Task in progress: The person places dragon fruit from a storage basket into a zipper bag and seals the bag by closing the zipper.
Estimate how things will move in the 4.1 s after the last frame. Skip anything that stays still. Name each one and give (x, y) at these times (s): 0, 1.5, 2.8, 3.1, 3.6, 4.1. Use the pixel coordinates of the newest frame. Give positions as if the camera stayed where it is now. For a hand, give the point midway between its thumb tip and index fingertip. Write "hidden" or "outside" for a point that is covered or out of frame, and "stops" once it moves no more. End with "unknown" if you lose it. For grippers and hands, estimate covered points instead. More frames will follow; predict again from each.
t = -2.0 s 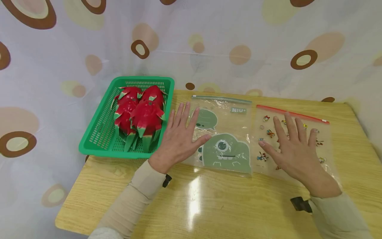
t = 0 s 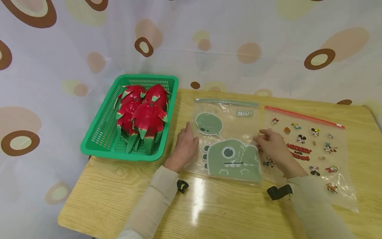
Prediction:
clear zipper bag with green monster print: (226, 141) (261, 109) (222, 126) (221, 126) (225, 134) (229, 134)
left hand: (197, 128) (212, 108) (202, 110) (202, 115) (205, 124) (204, 126)
right hand: (258, 132) (276, 107) (222, 144) (211, 131) (208, 132) (225, 134)

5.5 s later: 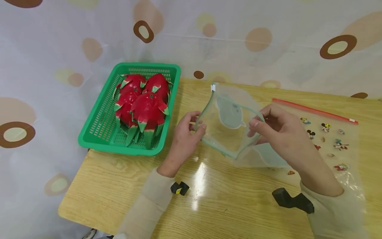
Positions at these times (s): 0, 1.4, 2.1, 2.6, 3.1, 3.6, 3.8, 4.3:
clear zipper bag with green monster print: (242, 127) (231, 127) (228, 127) (228, 127) (228, 128) (230, 129) stops
red dragon fruit: (149, 112) (150, 109) (150, 107) (154, 100) (162, 98) (181, 99) (187, 98) (179, 95)
left hand: (208, 119) (162, 109) (159, 105) (163, 97) (171, 95) (184, 94) (187, 93) (174, 93)
right hand: (254, 124) (237, 119) (234, 119) (235, 119) (236, 120) (238, 121) (237, 122) (237, 125)

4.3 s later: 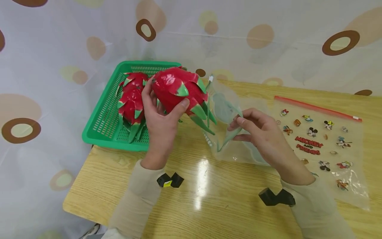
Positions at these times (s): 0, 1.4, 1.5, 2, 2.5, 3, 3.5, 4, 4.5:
clear zipper bag with green monster print: (232, 127) (232, 136) (232, 136) (229, 141) (230, 140) (243, 134) (238, 123) (241, 125) (231, 128)
red dragon fruit: (180, 92) (210, 120) (212, 120) (215, 138) (220, 137) (224, 124) (238, 118) (249, 126) (242, 129)
left hand: (175, 89) (211, 119) (211, 119) (200, 119) (200, 140) (205, 121) (206, 94) (205, 97) (195, 107)
right hand: (238, 121) (232, 117) (234, 116) (227, 117) (235, 112) (269, 97) (297, 85) (295, 84) (264, 98)

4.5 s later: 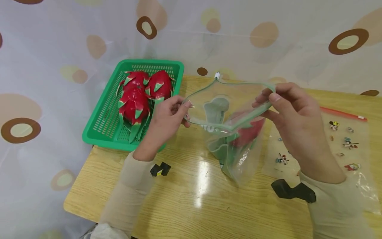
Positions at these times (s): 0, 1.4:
left hand: (197, 107) (144, 98)
right hand: (270, 98) (263, 102)

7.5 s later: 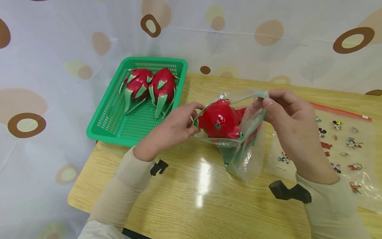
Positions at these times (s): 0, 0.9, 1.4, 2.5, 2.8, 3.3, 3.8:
clear zipper bag with green monster print: (236, 135) (240, 135) (234, 140) (232, 143) (232, 141) (231, 137) (236, 136)
red dragon fruit: (247, 123) (245, 118) (238, 121) (233, 122) (233, 119) (235, 120) (235, 116)
red dragon fruit: (220, 120) (221, 120) (217, 130) (213, 143) (214, 140) (217, 137) (231, 138)
left hand: (206, 118) (202, 107) (208, 116) (213, 120) (209, 110) (205, 104) (208, 102)
right hand: (265, 100) (279, 95) (263, 105) (252, 114) (255, 112) (261, 107) (267, 103)

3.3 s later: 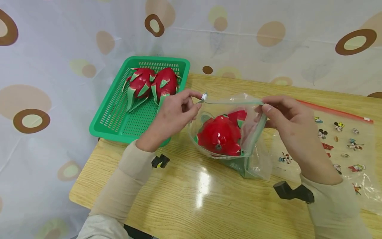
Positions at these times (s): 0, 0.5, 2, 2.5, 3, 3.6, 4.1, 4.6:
clear zipper bag with green monster print: (233, 136) (238, 134) (245, 133) (256, 117) stops
red dragon fruit: (219, 135) (233, 136) (252, 138) (265, 123) (264, 120) (265, 120) stops
left hand: (208, 103) (210, 101) (206, 89) (202, 86) (204, 89) (210, 91) (212, 88) (216, 88)
right hand: (263, 107) (269, 102) (289, 150) unknown

